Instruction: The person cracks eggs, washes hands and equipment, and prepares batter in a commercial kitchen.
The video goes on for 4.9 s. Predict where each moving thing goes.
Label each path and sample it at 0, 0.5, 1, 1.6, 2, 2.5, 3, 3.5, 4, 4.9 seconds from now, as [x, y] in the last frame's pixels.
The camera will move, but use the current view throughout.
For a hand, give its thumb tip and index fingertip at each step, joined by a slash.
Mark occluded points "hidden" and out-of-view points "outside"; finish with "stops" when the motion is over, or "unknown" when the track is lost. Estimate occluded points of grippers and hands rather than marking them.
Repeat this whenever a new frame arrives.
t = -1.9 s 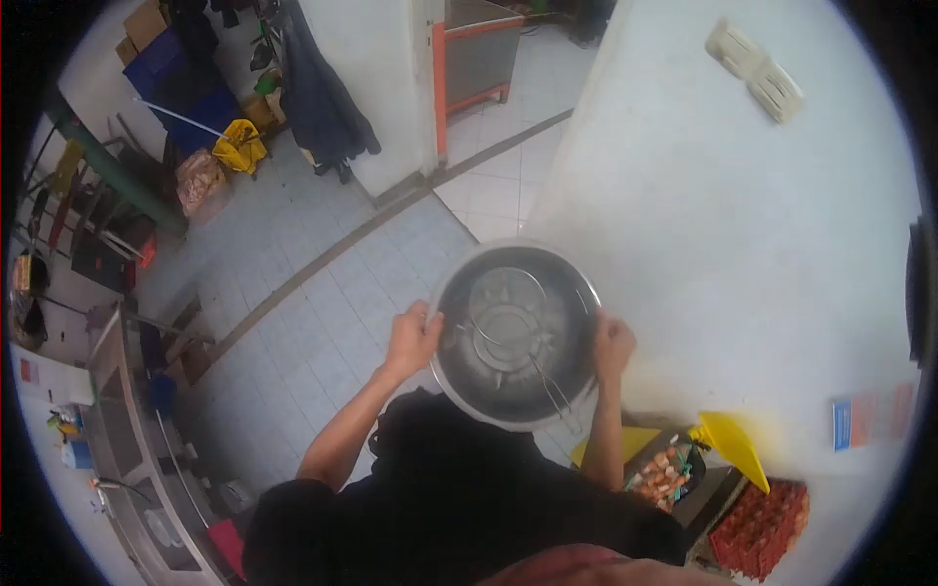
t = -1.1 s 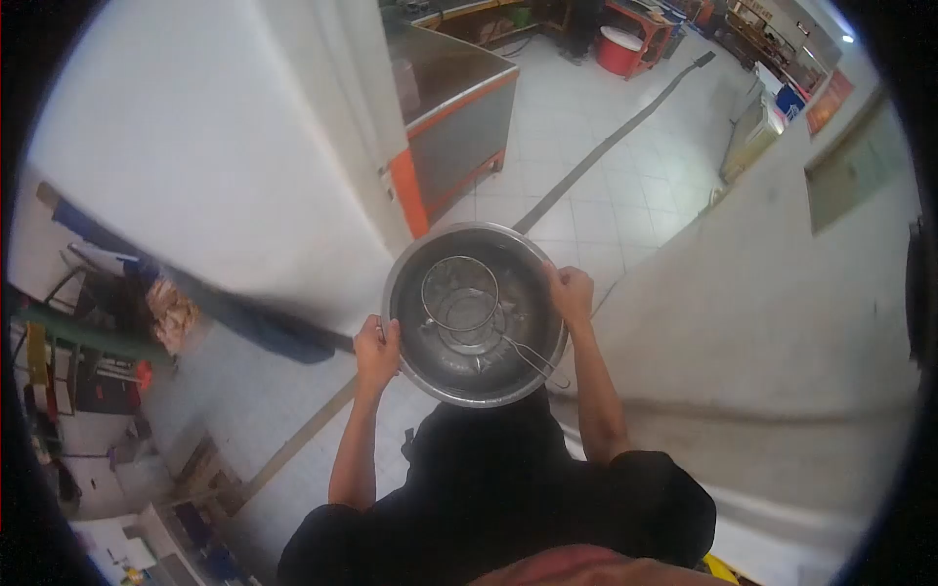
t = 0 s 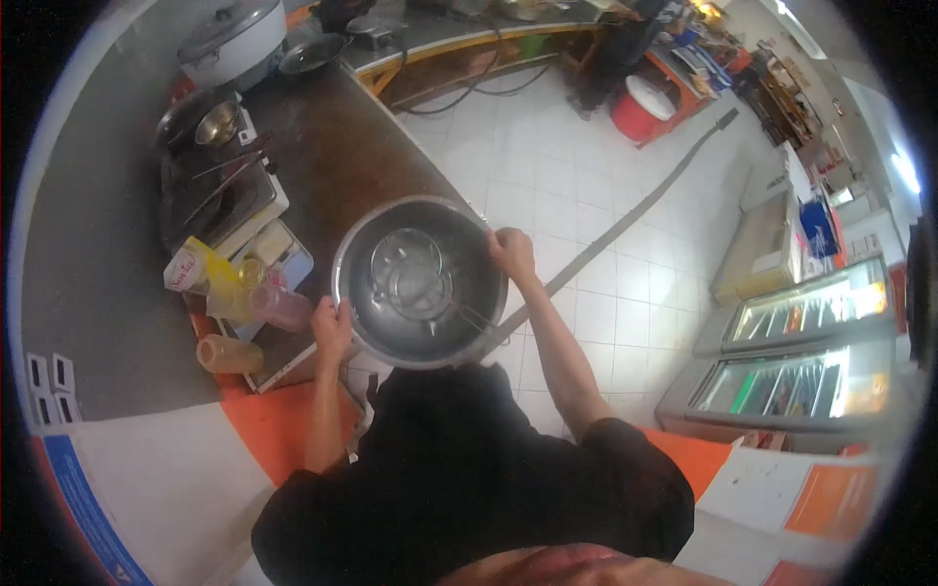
large steel mixing bowl: [421, 283] [401, 213] [398, 201] stops
small steel sieve with wire loop handle: [409, 268] [386, 209] [380, 201] stops
small jar with pink label: [264, 277] [264, 277] [264, 277] [247, 296] [298, 260] [330, 283] [310, 306] [312, 277] [316, 235] [337, 206]
gold jar lid: [254, 271] [254, 271] [254, 271] [233, 298] [270, 258] [287, 266] [300, 274] [276, 174] stops
small metal spoon: hidden hidden hidden hidden hidden hidden hidden hidden [328, 230] [390, 191]
left hand: [345, 304]/[342, 309] [343, 237]/[342, 249] [355, 276]/[345, 285] [306, 329]/[308, 335] [330, 283]/[286, 261] [343, 278]/[319, 267] [327, 300]/[297, 291] [329, 279]/[297, 262] [327, 236]/[307, 214] [346, 211]/[334, 189]
right hand: [488, 235]/[496, 247] [443, 158]/[454, 166] [366, 154]/[363, 140] [258, 284]/[235, 278] [293, 268]/[274, 240] [320, 265]/[312, 255] [305, 269]/[305, 266] [308, 271]/[309, 264] [332, 239]/[329, 233] [398, 200]/[392, 189]

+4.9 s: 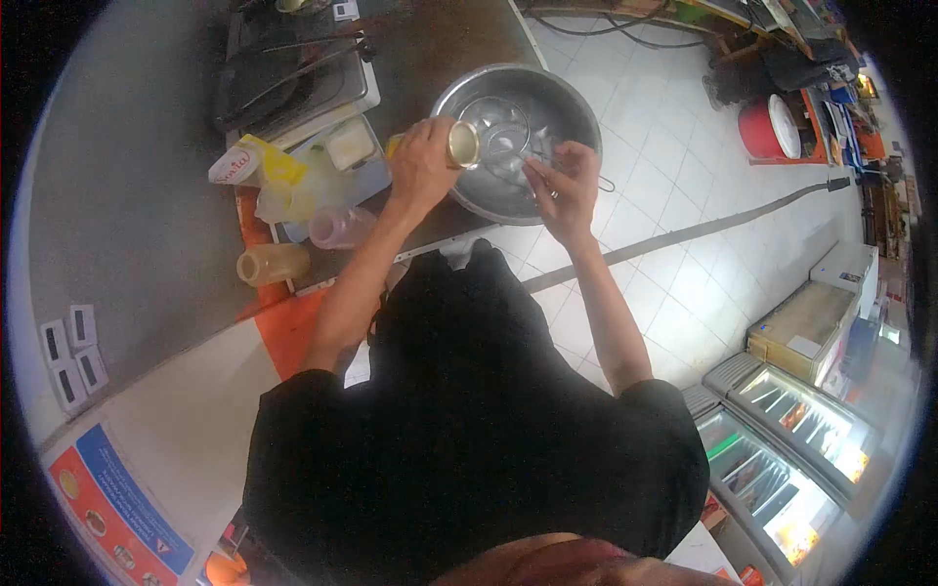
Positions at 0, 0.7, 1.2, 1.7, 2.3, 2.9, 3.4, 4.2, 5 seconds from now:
small jar with pink label: [450, 146] [444, 150] [449, 154] [459, 155] [445, 149] [428, 158] [431, 168] [416, 149] [380, 182]
small metal spoon: [525, 161] [505, 149] [496, 158] [477, 155] [508, 142] [469, 149] [445, 169] [520, 144] hidden
left hand: [460, 156]/[453, 127] [453, 159]/[446, 129] [456, 162]/[454, 134] [464, 162]/[464, 131] [453, 155]/[447, 127] [445, 167]/[426, 133] [441, 175]/[433, 142] [429, 159]/[411, 128] [403, 186]/[372, 162]
right hand: [530, 174]/[529, 162] [531, 152]/[525, 152] [512, 178]/[504, 162] [477, 164]/[474, 155] [527, 145]/[521, 148] [482, 164]/[480, 158] [445, 182]/[443, 180] [528, 155]/[528, 148] [422, 175]/[423, 158]

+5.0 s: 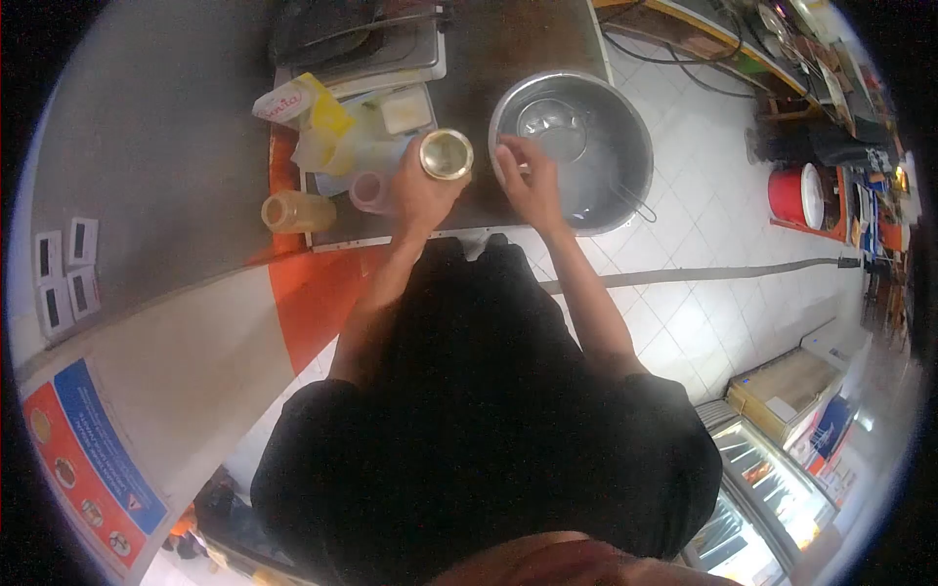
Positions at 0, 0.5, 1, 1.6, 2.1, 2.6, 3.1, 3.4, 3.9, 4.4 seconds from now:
small steel sieve with wire loop handle: [551, 133] [551, 133] [551, 133] [551, 133] [551, 133] [551, 133] [549, 139] [566, 147] [547, 135] [567, 134]
small jar with pink label: [444, 157] [386, 154] [368, 116] [370, 108] [359, 121] [373, 138] [376, 147] stops
gold jar lid: hidden hidden [425, 211] [379, 106] [335, 122] [370, 134] [367, 142] stops
left hand: [468, 167]/[443, 135] [423, 157]/[379, 131] [399, 122]/[356, 100] [391, 123]/[363, 88] [374, 137]/[355, 108] [387, 148]/[356, 111] [363, 142]/[342, 97] [429, 150]/[417, 116] [513, 218]/[498, 204] [517, 207]/[490, 189]
right hand: [491, 162]/[495, 145] [452, 180]/[452, 167] [435, 210]/[430, 195] [384, 129]/[392, 98] [362, 130]/[359, 103] [591, 145]/[599, 135] [603, 206]/[607, 206] [636, 208]/[637, 210] [619, 209]/[619, 210] [615, 217]/[616, 218]

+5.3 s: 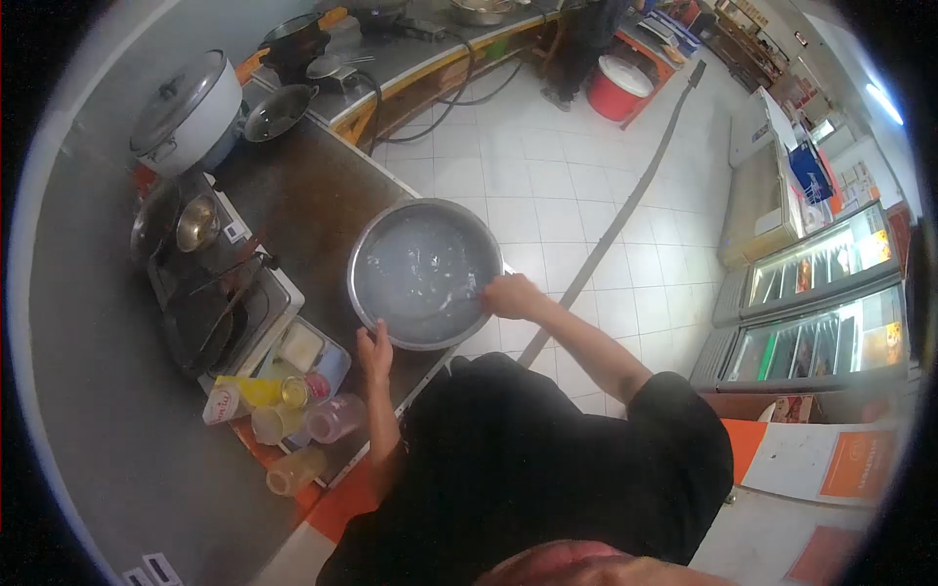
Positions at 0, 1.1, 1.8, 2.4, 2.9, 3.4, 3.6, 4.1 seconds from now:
large steel mixing bowl: [425, 274] [425, 274] [425, 274] [427, 275] [438, 258] [525, 163] [556, 127] [589, 45]
small steel sieve with wire loop handle: [410, 271] [410, 291] [416, 262] [417, 271] [432, 245] [521, 143] [553, 112] [587, 40]
left hand: [380, 320]/[368, 327] [369, 329]/[379, 329] [364, 326]/[372, 329] [349, 324]/[360, 324] [353, 297]/[371, 302] [445, 188]/[441, 203] [490, 127]/[481, 145] [541, 26]/[542, 40]
right hand: [490, 299]/[492, 299] [491, 283]/[499, 284] [498, 246]/[507, 239] [481, 212]/[482, 226] [492, 198]/[489, 223] [571, 115]/[566, 137] [596, 97]/[592, 115] [626, 42]/[622, 52]

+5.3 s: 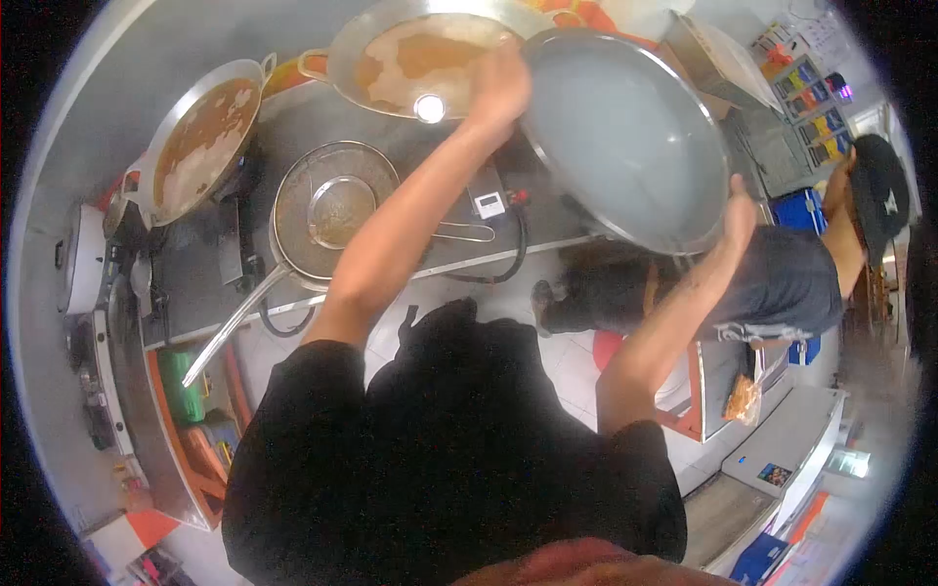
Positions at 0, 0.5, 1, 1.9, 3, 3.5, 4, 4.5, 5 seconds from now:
large steel mixing bowl: [626, 142] [677, 75] [662, 80] [610, 74] [612, 85] stops
small steel sieve with wire loop handle: [623, 151] [674, 85] [661, 89] [609, 82] hidden hidden hidden hidden hidden
left hand: [506, 47]/[523, 65] [607, 21]/[614, 45] [608, 55]/[616, 75] [562, 69]/[568, 83] [541, 293]/[530, 295] [393, 462]/[401, 468] [354, 437]/[361, 445] [307, 432]/[312, 442] [322, 459]/[325, 467]
right hand: [736, 173]/[721, 177] [733, 111]/[726, 120] [716, 95]/[711, 104] [651, 71]/[650, 79] [528, 207]/[529, 215] [483, 224]/[484, 220] [491, 220]/[490, 219] stops

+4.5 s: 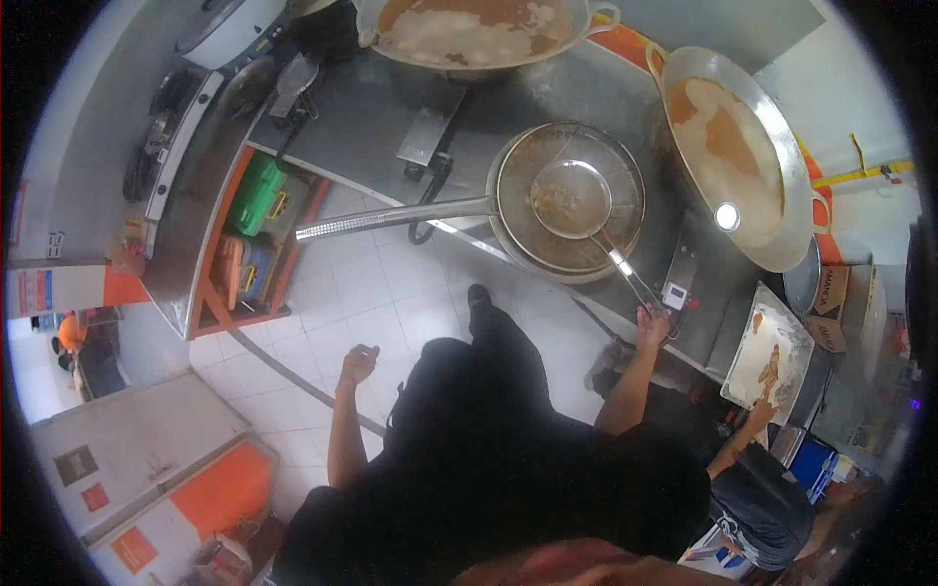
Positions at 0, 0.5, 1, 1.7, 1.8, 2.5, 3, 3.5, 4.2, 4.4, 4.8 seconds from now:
large mesh strainer with long steel handle: [569, 198] [569, 198] [569, 198] [566, 196] [569, 196] [563, 166] [571, 180] stops
small mesh oil skimmer: [570, 198] [570, 198] [570, 198] [566, 197] [562, 199] [572, 172] [584, 153] [795, 155] [731, 140] [720, 135] [704, 133]
left hand: [376, 348]/[370, 356] [357, 367]/[354, 374] [296, 296]/[313, 291] [377, 326]/[396, 331] [390, 326]/[409, 334] [400, 302]/[406, 311] [413, 314]/[425, 330] [384, 299]/[408, 304] [388, 387]/[396, 395] [391, 363]/[394, 366] [381, 347]/[388, 353]
right hand: [663, 309]/[661, 307] [667, 307]/[660, 303] [561, 333]/[561, 344] [637, 315]/[667, 303] [644, 304]/[677, 288] [594, 305]/[602, 309] [559, 319]/[560, 321] [789, 289]/[795, 278] [777, 250]/[773, 238] [767, 248]/[764, 227] [760, 252]/[760, 236]

